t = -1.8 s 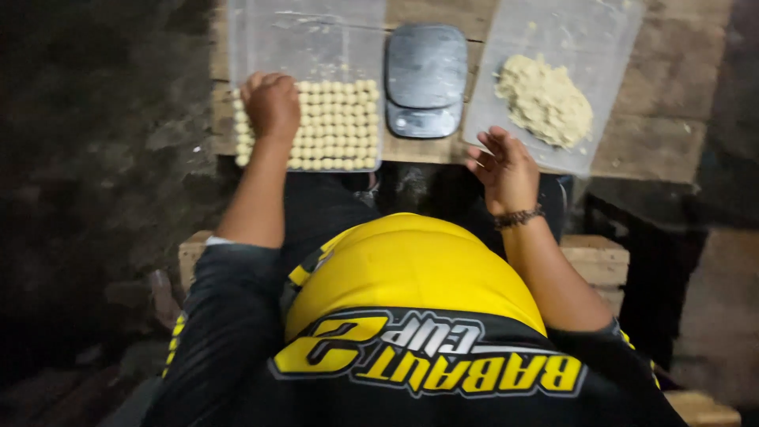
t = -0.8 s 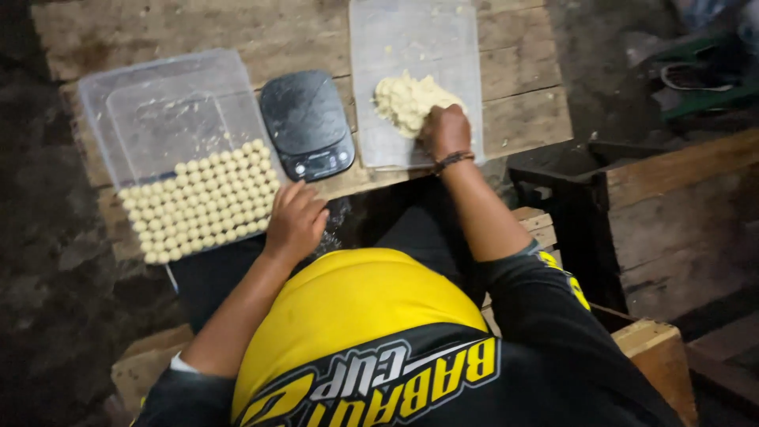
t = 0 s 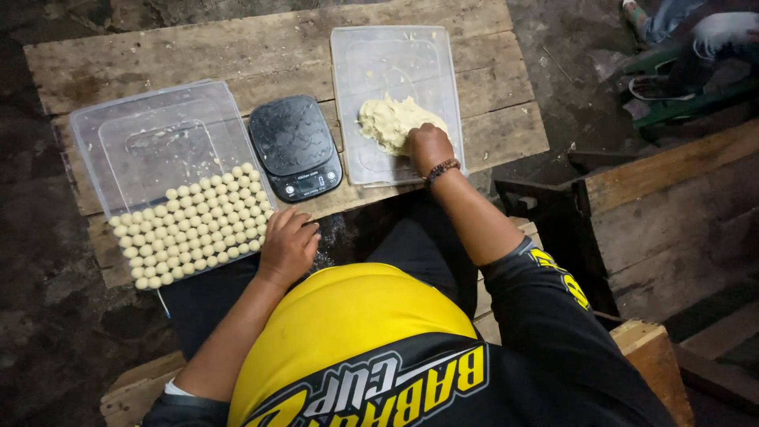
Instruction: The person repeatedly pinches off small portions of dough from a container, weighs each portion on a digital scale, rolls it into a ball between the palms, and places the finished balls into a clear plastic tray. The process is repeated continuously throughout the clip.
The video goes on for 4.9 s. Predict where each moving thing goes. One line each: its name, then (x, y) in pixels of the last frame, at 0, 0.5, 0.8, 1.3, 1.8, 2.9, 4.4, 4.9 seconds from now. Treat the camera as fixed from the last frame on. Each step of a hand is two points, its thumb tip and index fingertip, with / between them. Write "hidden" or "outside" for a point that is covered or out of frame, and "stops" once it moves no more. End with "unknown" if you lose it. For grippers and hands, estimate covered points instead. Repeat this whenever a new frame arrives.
small dough ball: hidden hidden (393, 132) (308, 145) (305, 145) stops
right hand: (414, 142)/(414, 141) (424, 130)/(422, 129) (389, 135)/(392, 126) (312, 148)/(309, 141) (326, 146)/(313, 135) (396, 126)/(397, 116) (320, 141)/(305, 141) (323, 146)/(312, 151)

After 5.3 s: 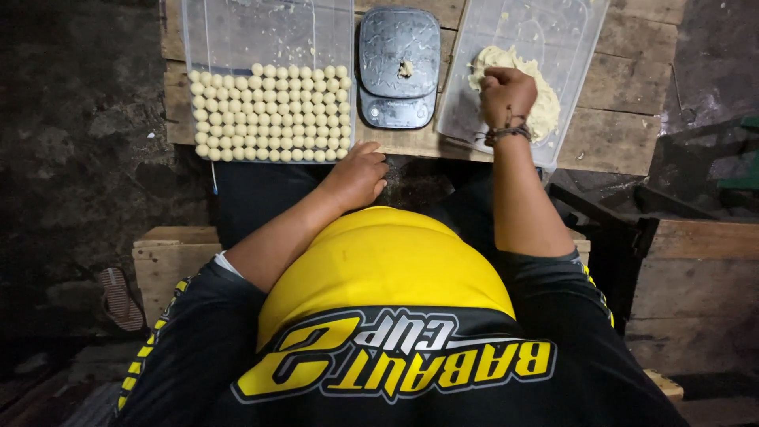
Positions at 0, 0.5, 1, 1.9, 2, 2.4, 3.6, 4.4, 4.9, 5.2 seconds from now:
left hand: (384, 184)/(385, 174) (384, 184)/(385, 173) (384, 183)/(385, 170) (342, 65)/(364, 64) (367, 81)/(383, 61) (454, 214)/(484, 116) (445, 181)/(460, 60) (469, 204)/(491, 104) (460, 183)/(470, 70) (457, 175)/(467, 65)
right hand: (489, 79)/(481, 71) (460, 79)/(461, 75) (403, 77)/(399, 76) (378, 118)/(366, 100) (405, 89)/(396, 61) (494, 81)/(429, 18) (438, 98)/(377, 74) (485, 89)/(422, 106) (476, 88)/(425, 110) (484, 81)/(404, 46)

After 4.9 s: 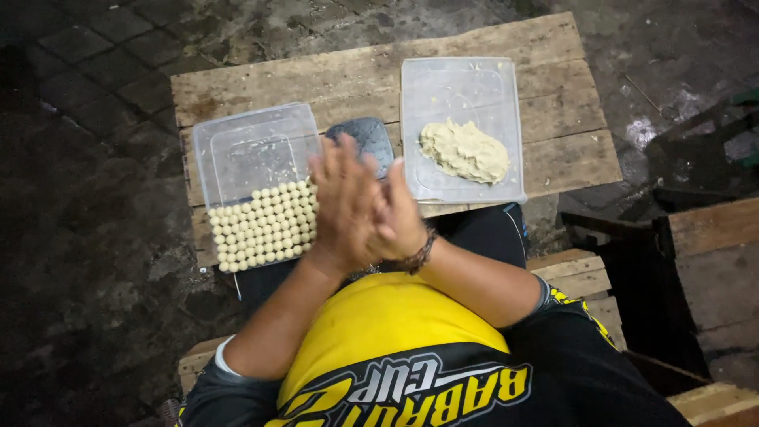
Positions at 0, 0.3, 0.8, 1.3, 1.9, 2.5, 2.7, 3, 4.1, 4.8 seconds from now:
small dough ball: hidden hidden hidden hidden (362, 192) hidden hidden hidden (248, 197) (248, 197)
left hand: (391, 233)/(366, 154) (386, 228)/(362, 151) (401, 237)/(381, 165) (405, 233)/(387, 164) (372, 196)/(366, 185) (252, 196)/(249, 190) (253, 198)/(256, 201) (257, 200)/(253, 197) (372, 238)/(370, 231) (373, 240)/(372, 234)
right hand: (393, 160)/(361, 188) (389, 156)/(324, 152) (389, 163)/(323, 159) (377, 152)/(311, 153) (375, 163)/(354, 158) (416, 168)/(405, 168) (445, 167)/(437, 169) (511, 161)/(509, 162) (498, 172)/(504, 169) (502, 174)/(504, 173)

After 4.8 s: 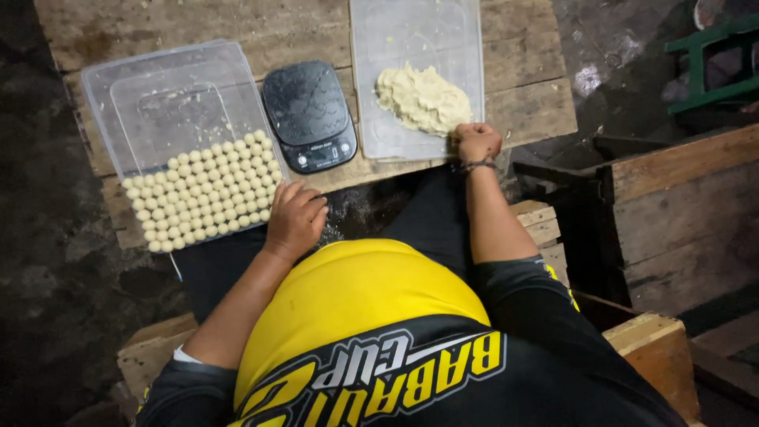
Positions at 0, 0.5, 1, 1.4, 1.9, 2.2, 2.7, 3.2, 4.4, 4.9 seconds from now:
small dough piece: hidden (475, 124) (337, 118) (315, 112) (312, 115) (312, 115) (312, 115) (282, 155) hidden hidden
left hand: (328, 207)/(326, 200) (327, 206)/(325, 199) (322, 209)/(323, 201) (321, 210)/(322, 201) (329, 208)/(327, 201) (328, 208)/(326, 202) (325, 209)/(325, 201) (252, 166)/(258, 148) (367, 232)/(344, 142) (363, 235)/(339, 136)
right hand: (460, 131)/(462, 129) (477, 117)/(485, 119) (341, 121)/(339, 110) (333, 114)/(316, 105) (412, 125)/(407, 120) (408, 131)/(407, 127) (320, 126)/(322, 112) (292, 156)/(286, 147) (373, 179)/(330, 86) (363, 213)/(349, 167)

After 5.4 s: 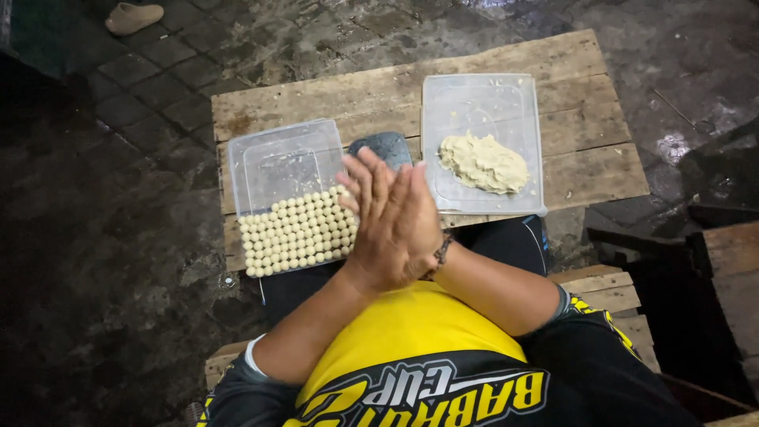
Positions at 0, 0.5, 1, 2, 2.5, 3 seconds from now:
left hand: (431, 256)/(417, 181) (398, 219)/(378, 147) (428, 251)/(418, 179) (414, 232)/(394, 164) (436, 235)/(406, 170) (429, 230)/(407, 157)
right hand: (426, 165)/(367, 149) (413, 180)/(362, 168) (415, 162)/(351, 163) (425, 175)/(408, 218) (436, 186)/(384, 156) (433, 160)/(358, 161)

